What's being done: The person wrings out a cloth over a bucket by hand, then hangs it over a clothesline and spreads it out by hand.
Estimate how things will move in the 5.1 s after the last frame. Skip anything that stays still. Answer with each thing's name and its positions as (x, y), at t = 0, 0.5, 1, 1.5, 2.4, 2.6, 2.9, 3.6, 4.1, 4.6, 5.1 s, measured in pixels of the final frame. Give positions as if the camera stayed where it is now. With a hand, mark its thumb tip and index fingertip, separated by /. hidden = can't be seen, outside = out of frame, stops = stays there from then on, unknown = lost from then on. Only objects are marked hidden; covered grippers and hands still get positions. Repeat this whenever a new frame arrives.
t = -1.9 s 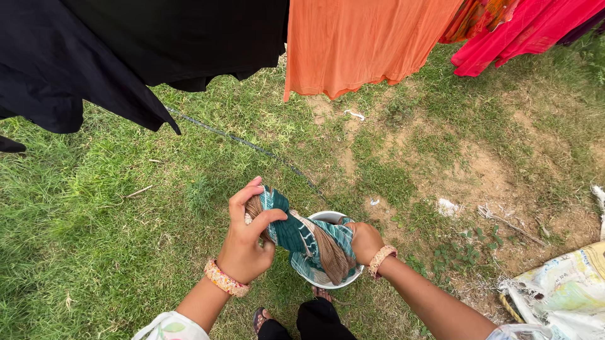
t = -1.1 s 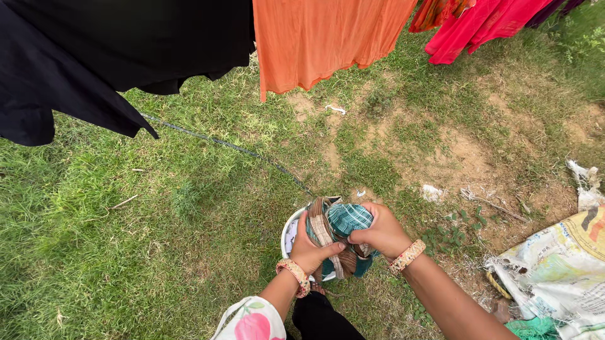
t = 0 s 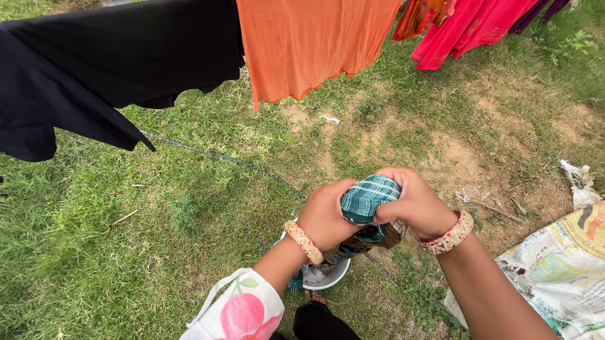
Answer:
teal and brown patterned cloth: (367, 210) (369, 198) (382, 192) (368, 205) (318, 223) (321, 223) (316, 228) (282, 208) (253, 236) (234, 237) (227, 243)
left hand: (373, 224)/(366, 194) (388, 200)/(370, 184) (424, 147)/(410, 112) (384, 197)/(368, 155) (341, 233)/(330, 153) (308, 248)/(304, 166) (325, 244)/(313, 192) (266, 174)/(236, 132) (221, 195)/(234, 188) (197, 242)/(210, 196) (228, 252)/(222, 239)
right hand: (376, 218)/(369, 196) (354, 225)/(357, 187) (378, 175)/(385, 137) (388, 164)/(392, 151) (323, 239)/(322, 201) (347, 214)/(337, 186) (323, 229)/(308, 206) (292, 227)/(272, 214) (262, 215)/(238, 267) (248, 252)/(235, 238) (220, 226)/(205, 216)

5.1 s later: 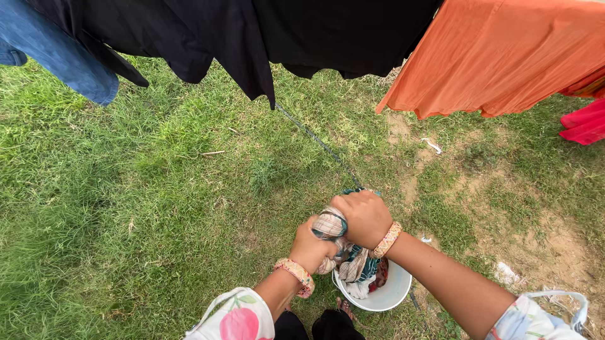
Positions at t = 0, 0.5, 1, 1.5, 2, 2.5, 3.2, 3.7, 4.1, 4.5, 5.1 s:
teal and brown patterned cloth: (340, 241) (337, 235) (357, 262) (331, 247) (335, 241) (413, 246) (384, 263) (382, 282) (386, 279) (387, 177) (368, 248)
left hand: (336, 249)/(333, 233) (330, 243)/(303, 208) (345, 243)/(366, 240) (320, 257)/(318, 239) (336, 262)/(336, 261) (419, 293)/(422, 277) (353, 250)/(357, 241) (371, 282)/(371, 281) (397, 258)/(402, 257) (410, 286)/(424, 242) (349, 250)/(348, 242)
right hand: (341, 223)/(334, 207) (333, 228)/(329, 203) (350, 282)/(325, 262) (335, 261)/(332, 223) (339, 226)/(343, 207) (371, 256)/(366, 232) (384, 302)/(373, 278) (371, 247)/(375, 233) (382, 214)/(393, 207) (382, 245)/(372, 219) (375, 270)/(369, 244)

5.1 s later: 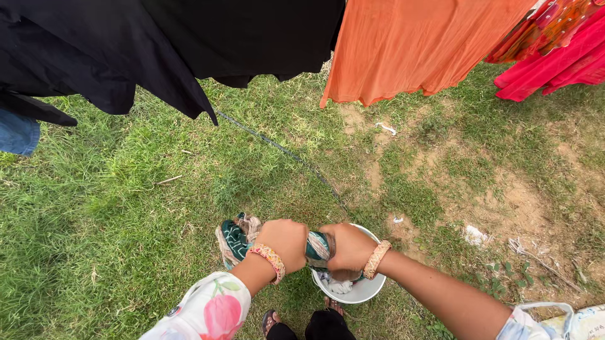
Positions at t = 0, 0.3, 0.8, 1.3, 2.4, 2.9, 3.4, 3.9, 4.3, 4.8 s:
teal and brown patterned cloth: (317, 247) (306, 272) (328, 273) (379, 243) (345, 272) (351, 267) (365, 288) (384, 291) (360, 249) (369, 268)
left hand: (298, 254)/(297, 246) (306, 267)/(303, 259) (314, 250)/(329, 252) (330, 216)/(346, 194) (327, 264)/(327, 253) (352, 266)/(347, 258) (311, 249)/(343, 258) (351, 225)/(361, 232) (367, 243)/(361, 241) (390, 244)/(390, 242)
right hand: (326, 268)/(318, 243) (315, 246)/(304, 226) (306, 217)/(306, 204) (319, 244)/(316, 220) (352, 279)/(342, 245) (336, 237)/(328, 224) (344, 231)/(357, 224) (363, 285)/(375, 272) (352, 323)/(349, 312) (382, 262)/(374, 251)

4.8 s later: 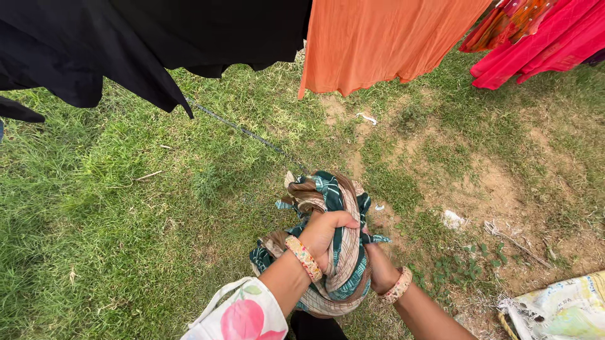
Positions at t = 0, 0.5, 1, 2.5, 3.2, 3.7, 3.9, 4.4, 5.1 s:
teal and brown patterned cloth: (338, 247) (336, 245) (354, 249) (340, 239) (336, 253) (322, 223) (325, 212) (323, 199) (335, 236)
left hand: (354, 221)/(355, 219) (344, 223)/(322, 222) (323, 215)/(349, 231) (339, 211)/(325, 204) (313, 214)/(326, 221) (294, 198)/(336, 174) (297, 181)/(318, 175) (329, 212)/(329, 216) (348, 225)/(331, 222)
right hand: (353, 242)/(346, 233) (376, 205)/(323, 210) (364, 217)/(327, 228) (349, 277)/(340, 241) (358, 221)/(314, 229) (361, 215)/(319, 239) (389, 214)/(339, 242) (315, 261)/(315, 228) (352, 230)/(327, 234)

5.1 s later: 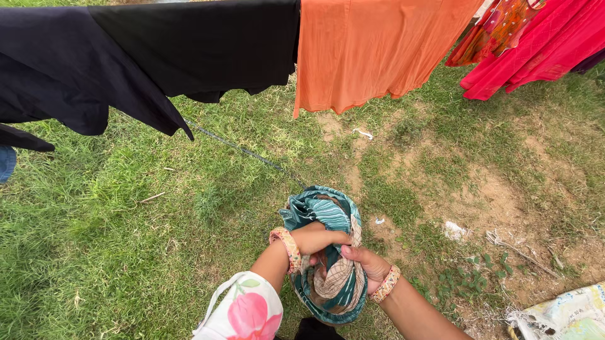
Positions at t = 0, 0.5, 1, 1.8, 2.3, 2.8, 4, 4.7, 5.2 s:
teal and brown patterned cloth: (329, 253) (336, 247) (331, 243) (320, 236) (319, 226) (307, 239) (318, 263) (284, 240) (268, 237)
left hand: (342, 242)/(326, 240) (329, 238)/(351, 238) (335, 206)/(323, 187) (336, 209)/(305, 194) (260, 181)/(288, 172) (307, 181)/(304, 183) (287, 247)/(293, 231) (284, 255)/(284, 249) (270, 250)/(233, 202)
right hand: (345, 247)/(321, 252) (355, 236)/(322, 251) (319, 256)/(313, 248) (327, 219)/(312, 211) (324, 227)/(298, 225) (292, 243)/(289, 245) (299, 267)/(299, 274) (280, 241)/(280, 230) (270, 243)/(270, 223)

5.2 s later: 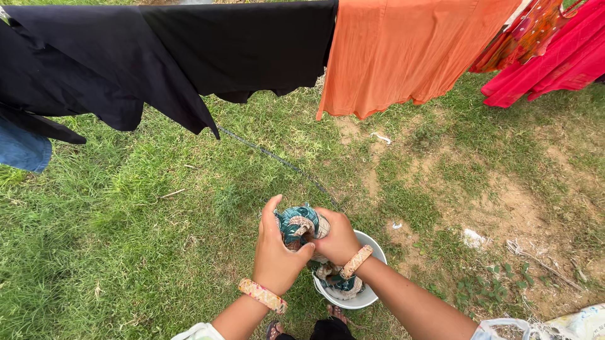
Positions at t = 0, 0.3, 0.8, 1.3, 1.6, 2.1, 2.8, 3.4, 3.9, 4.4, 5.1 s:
teal and brown patterned cloth: (307, 231) (328, 251) (313, 252) (295, 245) (307, 245) (343, 234) (325, 246) (318, 262) (352, 240) (365, 200) (292, 240)
left hand: (312, 244)/(278, 195) (315, 254)/(350, 245) (276, 241)/(277, 224) (306, 262)/(304, 257) (313, 246)/(313, 245) (331, 215)/(336, 219) (313, 238)/(313, 224) (309, 256)/(305, 251) (317, 211)/(343, 208) (325, 255)/(337, 205) (279, 244)/(281, 231)
right hand: (306, 238)/(306, 219) (320, 252)/(305, 225) (317, 268)/(298, 250) (291, 232)/(296, 223) (306, 223)/(312, 204) (317, 255)/(318, 230) (326, 258)/(314, 257) (313, 232)/(314, 214) (315, 237)/(318, 220) (334, 228)/(334, 215) (320, 274)/(304, 248)

